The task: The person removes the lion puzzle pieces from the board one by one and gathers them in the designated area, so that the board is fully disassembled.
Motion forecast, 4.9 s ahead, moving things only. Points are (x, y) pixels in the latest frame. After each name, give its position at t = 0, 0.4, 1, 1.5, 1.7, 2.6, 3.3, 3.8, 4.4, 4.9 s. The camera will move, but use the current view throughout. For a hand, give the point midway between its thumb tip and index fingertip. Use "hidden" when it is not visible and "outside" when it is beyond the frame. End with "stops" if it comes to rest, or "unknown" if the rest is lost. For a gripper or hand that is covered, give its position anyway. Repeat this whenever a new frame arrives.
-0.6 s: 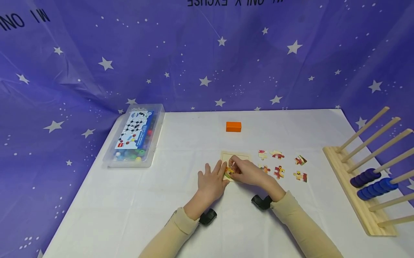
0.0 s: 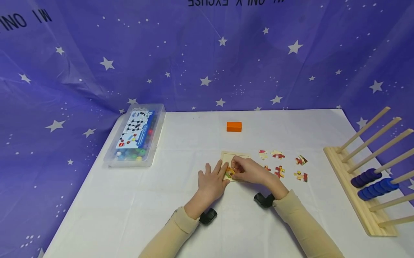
orange and green corner puzzle piece: (230, 173) (231, 174) (232, 175) (251, 186) (259, 192) (261, 197) stops
right hand: (232, 174) (234, 176) (235, 175) (252, 184) (261, 192) (265, 196) (256, 184) (232, 173) (233, 177) (234, 177)

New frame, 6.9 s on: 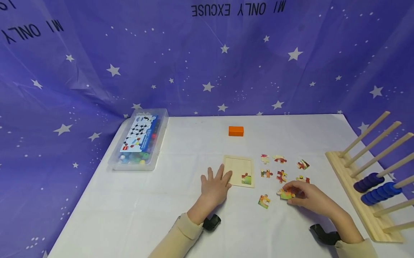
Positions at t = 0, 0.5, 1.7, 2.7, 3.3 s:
green and red corner puzzle piece: (246, 179) (246, 179) (246, 179) (248, 179) (287, 185)
right hand: (284, 195) (281, 198) (245, 183) (245, 183) (284, 186)

